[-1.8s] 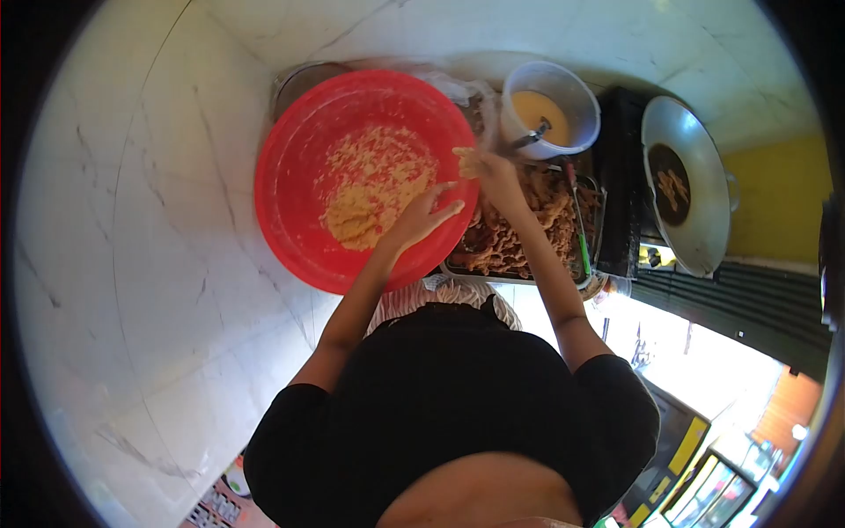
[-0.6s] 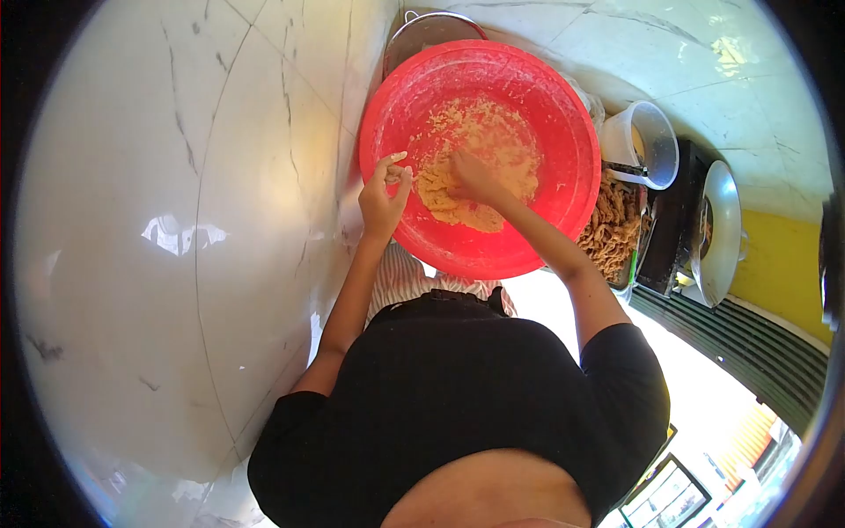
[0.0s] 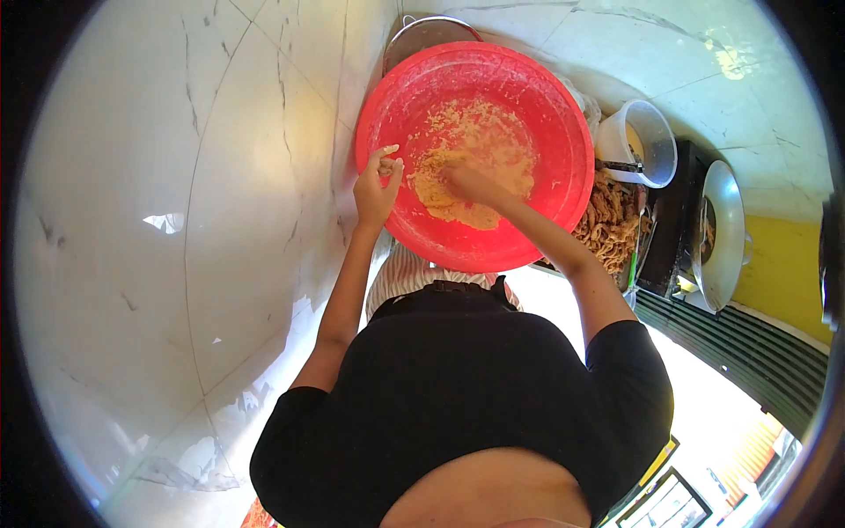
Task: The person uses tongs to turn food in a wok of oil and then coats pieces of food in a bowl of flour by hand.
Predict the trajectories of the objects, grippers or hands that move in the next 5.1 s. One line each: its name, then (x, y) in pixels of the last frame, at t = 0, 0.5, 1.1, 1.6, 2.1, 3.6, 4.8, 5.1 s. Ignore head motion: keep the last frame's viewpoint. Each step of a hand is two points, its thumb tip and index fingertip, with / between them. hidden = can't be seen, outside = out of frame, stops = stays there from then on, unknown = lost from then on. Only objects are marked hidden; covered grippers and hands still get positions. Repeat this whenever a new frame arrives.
right hand: (446, 183)/(437, 174) (457, 195)/(450, 182) (442, 195)/(433, 185) (487, 221)/(475, 216) (433, 224)/(438, 207) (498, 179)/(490, 166) (465, 224)/(454, 219) (483, 192)/(471, 179)

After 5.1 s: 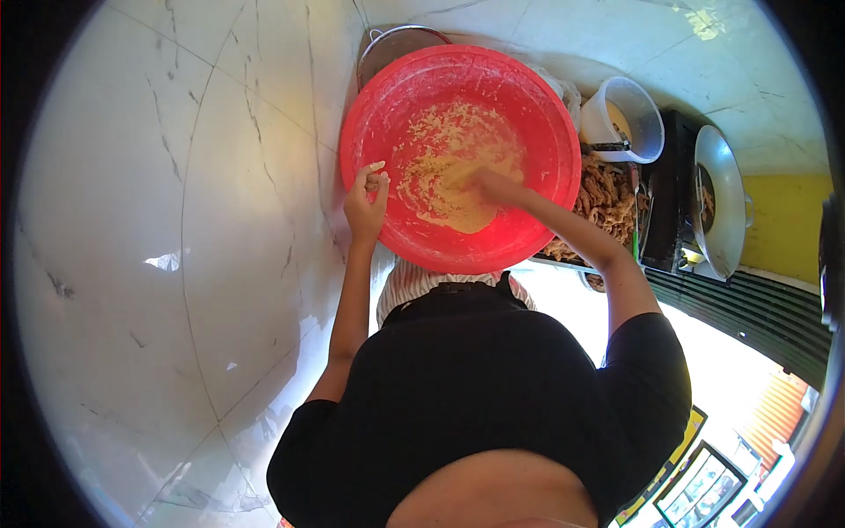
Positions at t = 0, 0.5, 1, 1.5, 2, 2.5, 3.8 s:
right hand: (474, 193)/(460, 182) (469, 229)/(462, 216) (423, 234)/(423, 225) (427, 182)/(416, 174) (429, 158)/(425, 155) (442, 153)/(436, 146) (476, 204)/(469, 191)

